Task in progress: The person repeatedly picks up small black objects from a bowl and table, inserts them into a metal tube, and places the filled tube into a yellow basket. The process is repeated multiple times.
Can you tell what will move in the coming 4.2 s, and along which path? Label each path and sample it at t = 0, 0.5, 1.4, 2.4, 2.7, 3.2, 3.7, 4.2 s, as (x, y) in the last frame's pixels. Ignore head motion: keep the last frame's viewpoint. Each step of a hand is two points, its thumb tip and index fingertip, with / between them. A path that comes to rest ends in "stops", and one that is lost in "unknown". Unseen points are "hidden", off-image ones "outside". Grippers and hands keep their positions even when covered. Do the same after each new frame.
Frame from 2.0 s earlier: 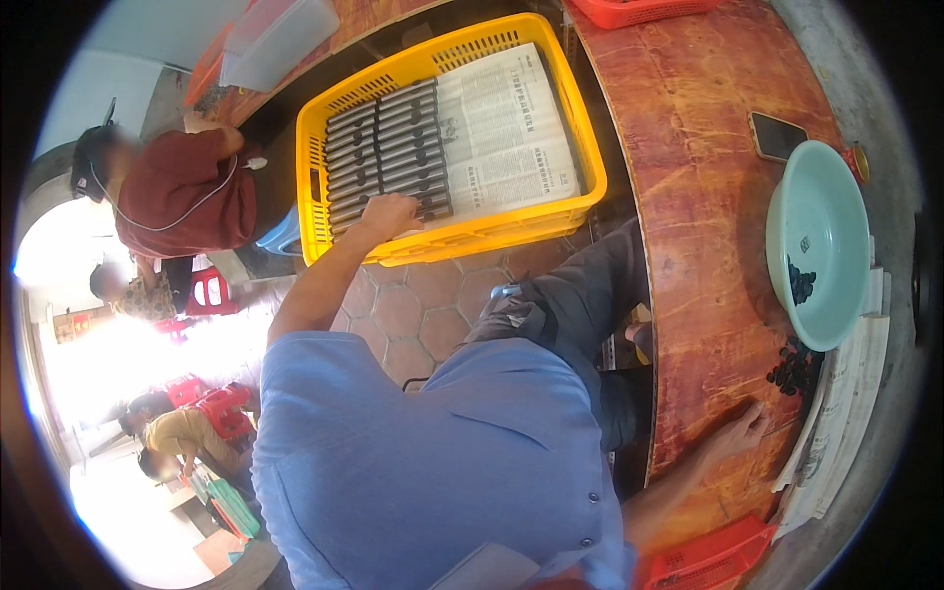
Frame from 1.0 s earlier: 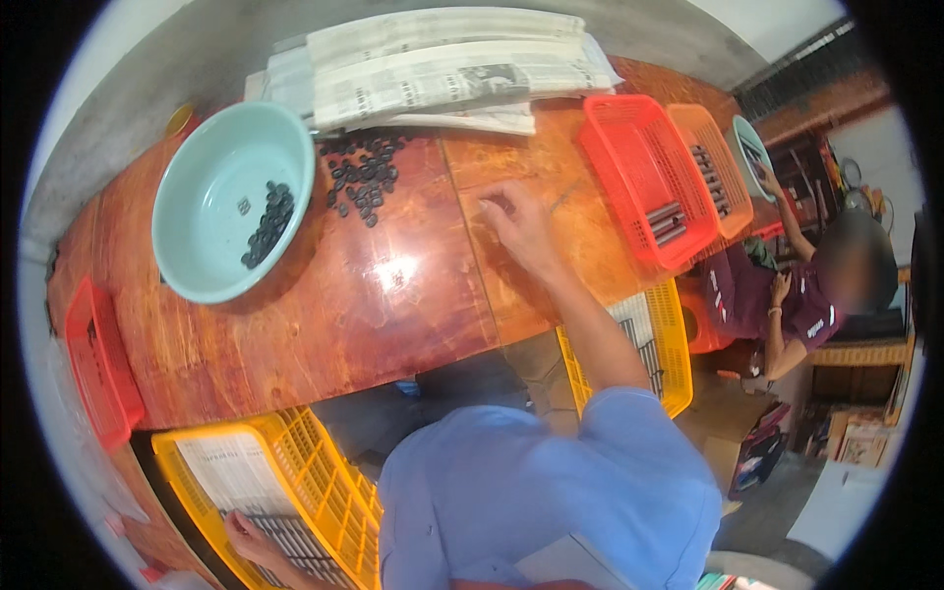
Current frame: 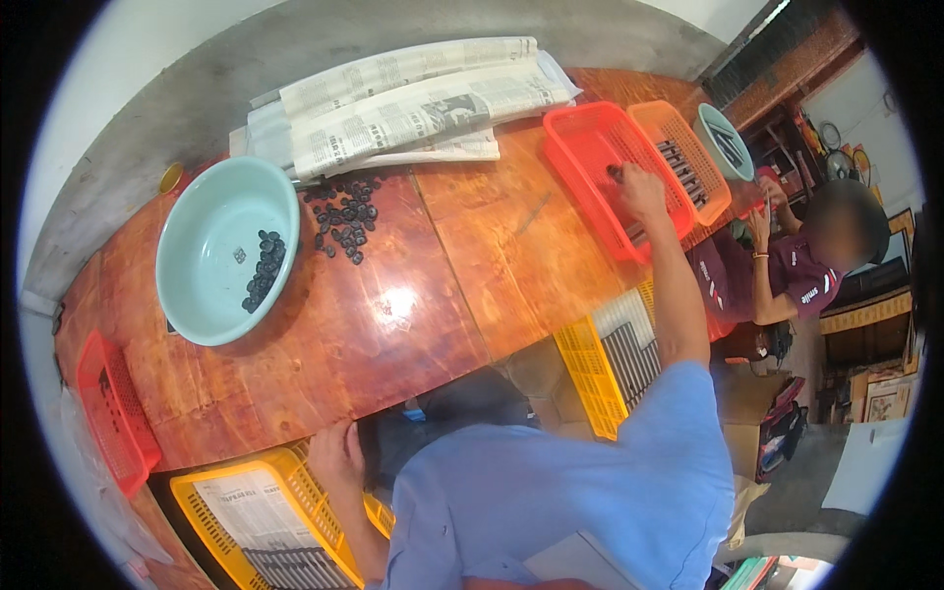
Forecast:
gray metal tube: (622, 176) (472, 216) (356, 326) (358, 329) stops
small black oval button: hidden hidden hidden (383, 262) (381, 267) (383, 269) (356, 309) (359, 310)
left hand: (350, 427)/(345, 423) (389, 368)/(383, 349) (357, 312)/(365, 298) (360, 313)/(364, 298) (360, 315)/(365, 300) (360, 315)/(365, 300) stops
right hand: (625, 182)/(625, 172) (514, 208)/(513, 186) (420, 299)/(417, 285) (386, 252)/(384, 249) (389, 263)/(385, 250) (385, 271)/(387, 256) (372, 314)/(358, 299) (372, 312)/(360, 301)

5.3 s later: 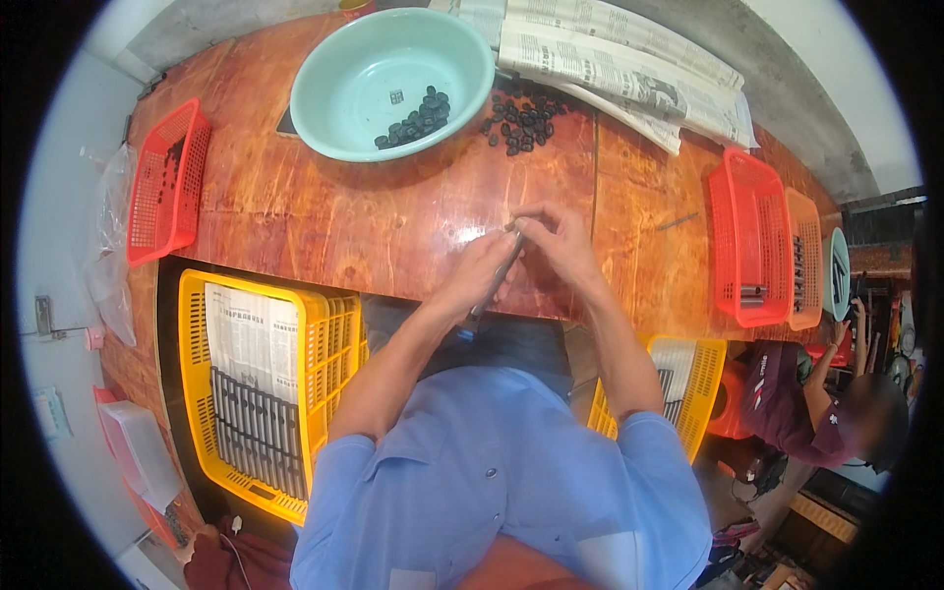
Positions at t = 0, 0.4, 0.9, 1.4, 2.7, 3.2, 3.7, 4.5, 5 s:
gray metal tube: (500, 268) (508, 240) (508, 227) (508, 232) (512, 246) (500, 246) (260, 402) (316, 436) (314, 439)
left hand: (511, 235)/(519, 256) (516, 244)/(522, 238) (522, 240)/(521, 213) (522, 245)/(525, 220) (517, 265)/(519, 241) (520, 244)/(509, 217) (279, 391)/(262, 377) (321, 434)/(316, 434) (309, 421)/(299, 408)
right hand: (518, 221)/(513, 213) (536, 215)/(528, 196) (545, 218)/(538, 204) (548, 236)/(545, 221) (532, 190)/(537, 188) (595, 170)/(580, 171) (581, 157)/(578, 159) (575, 155)/(582, 155) (462, 223)/(465, 208)

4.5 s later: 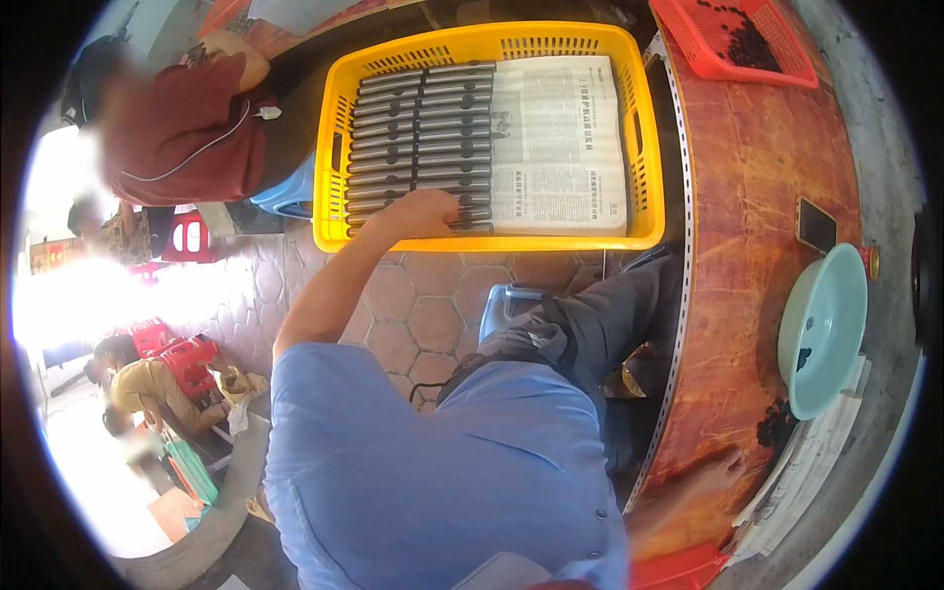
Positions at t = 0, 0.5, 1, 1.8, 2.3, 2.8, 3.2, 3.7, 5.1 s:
left hand: (450, 225)/(446, 216) (468, 212)/(483, 199) (464, 221)/(492, 215) (446, 224)/(463, 213) (445, 213)/(463, 183) (439, 201)/(458, 181) (439, 185)/(454, 164) (439, 151)/(448, 135) (518, 177)/(534, 156)
right hand: (741, 450)/(738, 451) (720, 401)/(729, 398) (676, 349)/(691, 339) (680, 352)/(693, 340) (676, 350)/(691, 337) (676, 349)/(689, 335) (674, 347)/(688, 335) (673, 347)/(688, 334) (664, 347)/(679, 336)

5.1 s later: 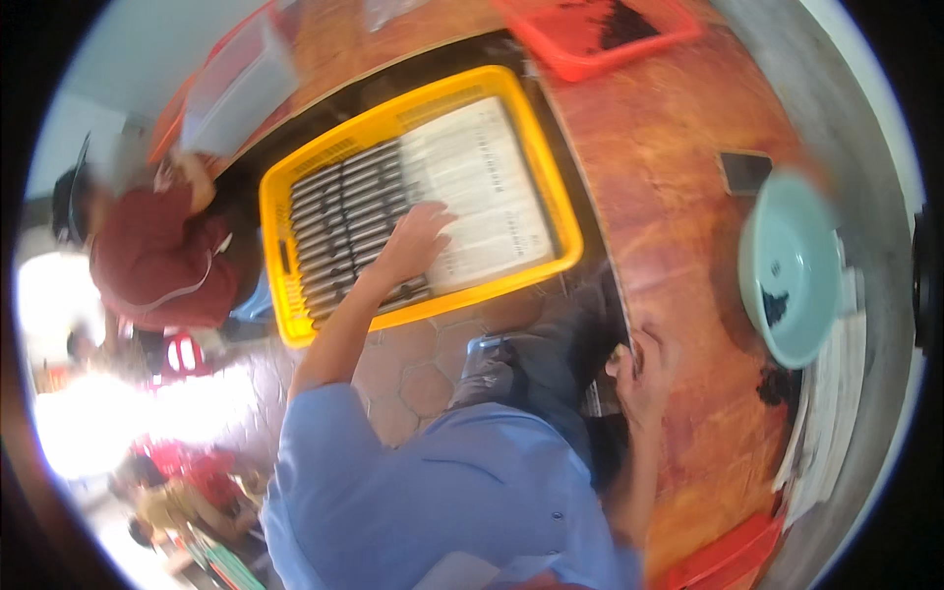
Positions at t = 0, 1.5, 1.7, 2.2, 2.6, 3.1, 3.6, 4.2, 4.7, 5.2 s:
gray metal tube: hidden (699, 552) (704, 555) (730, 490) (718, 456) (735, 376) (749, 369) (758, 392) (752, 401) (751, 410)
small black oval button: hidden hidden hidden hidden hidden hidden (765, 378) (755, 400) (756, 400) (767, 410)
left hand: (441, 238)/(449, 214) (579, 341)/(600, 323) (579, 386)/(596, 382) (706, 452)/(713, 442) (725, 448)/(732, 438) (746, 365)/(748, 370) (758, 359)/(763, 362) (769, 383)/(773, 388) (765, 393)/(766, 393) (763, 406)/(766, 401)
right hand: (624, 349)/(634, 333) (696, 558)/(700, 556) (704, 558)/(708, 557) (704, 500)/(720, 499) (688, 477)/(708, 474) (734, 436)/(745, 430) (765, 382)/(771, 379) (749, 410)/(755, 408) (747, 416)/(756, 414) (759, 418)/(772, 417)

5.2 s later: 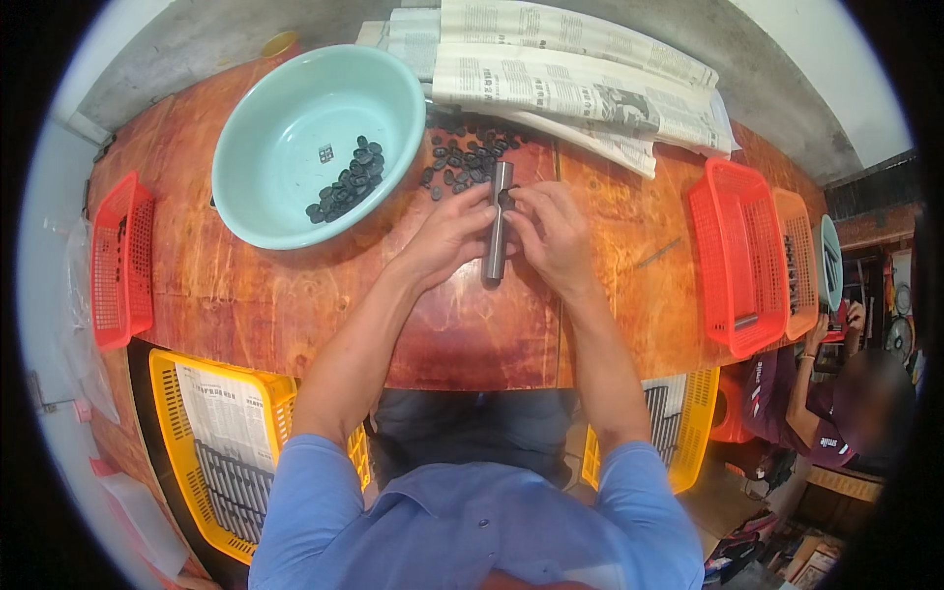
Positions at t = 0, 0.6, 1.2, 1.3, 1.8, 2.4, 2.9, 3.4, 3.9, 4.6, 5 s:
gray metal tube: (497, 223) (485, 235) (486, 257) (486, 258) (501, 244) (486, 266) (494, 283) (489, 289) (484, 298) (425, 342) (221, 415)
left hand: (495, 204)/(509, 185) (489, 198)/(510, 207) (501, 215)/(506, 240) (502, 217)/(506, 242) (509, 222)/(516, 232) (481, 276)/(484, 250) (487, 295)/(492, 268) (485, 301)/(490, 275) (489, 313)/(493, 285) (444, 327)/(434, 295) (231, 415)/(218, 400)
right hand: (515, 211)/(518, 192) (501, 219)/(509, 194) (511, 211)/(510, 199) (512, 211)/(510, 199) (531, 199)/(529, 177) (518, 253)/(507, 240) (524, 278)/(518, 263) (482, 228)/(491, 224) (497, 231)/(503, 233) (558, 192)/(547, 200) (547, 192)/(548, 207)

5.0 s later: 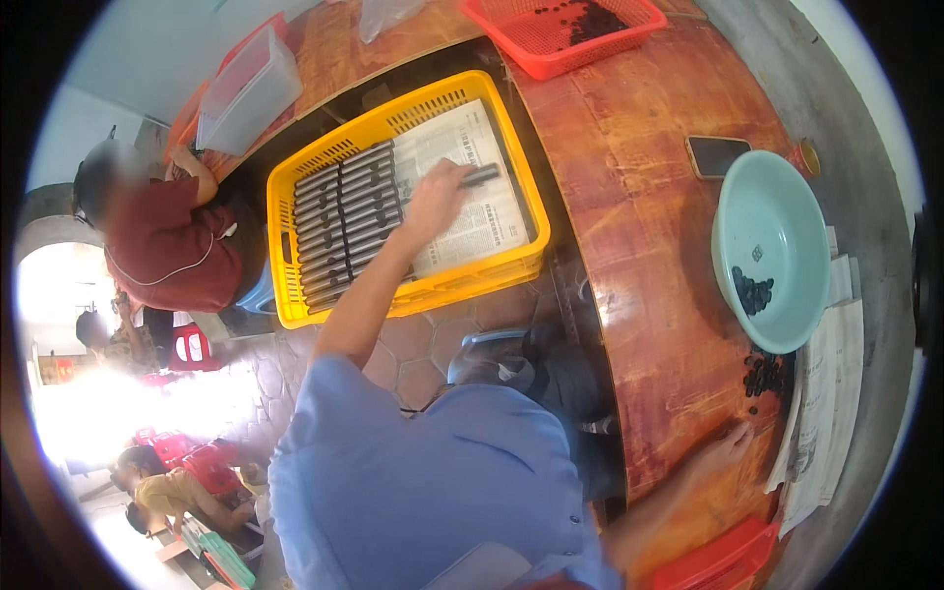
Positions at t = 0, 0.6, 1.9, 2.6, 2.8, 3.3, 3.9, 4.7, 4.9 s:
gray metal tube: (462, 180) (426, 139) (436, 113) (424, 135) (424, 132) (421, 134) (422, 132) (422, 132) hidden
left hand: (467, 192)/(475, 171) (436, 144)/(429, 126) (438, 116)/(430, 108) (425, 132)/(425, 136) (459, 133)/(442, 124) (463, 144)/(443, 121) (489, 143)/(471, 118) (497, 150)/(472, 122) (485, 149)/(459, 120)

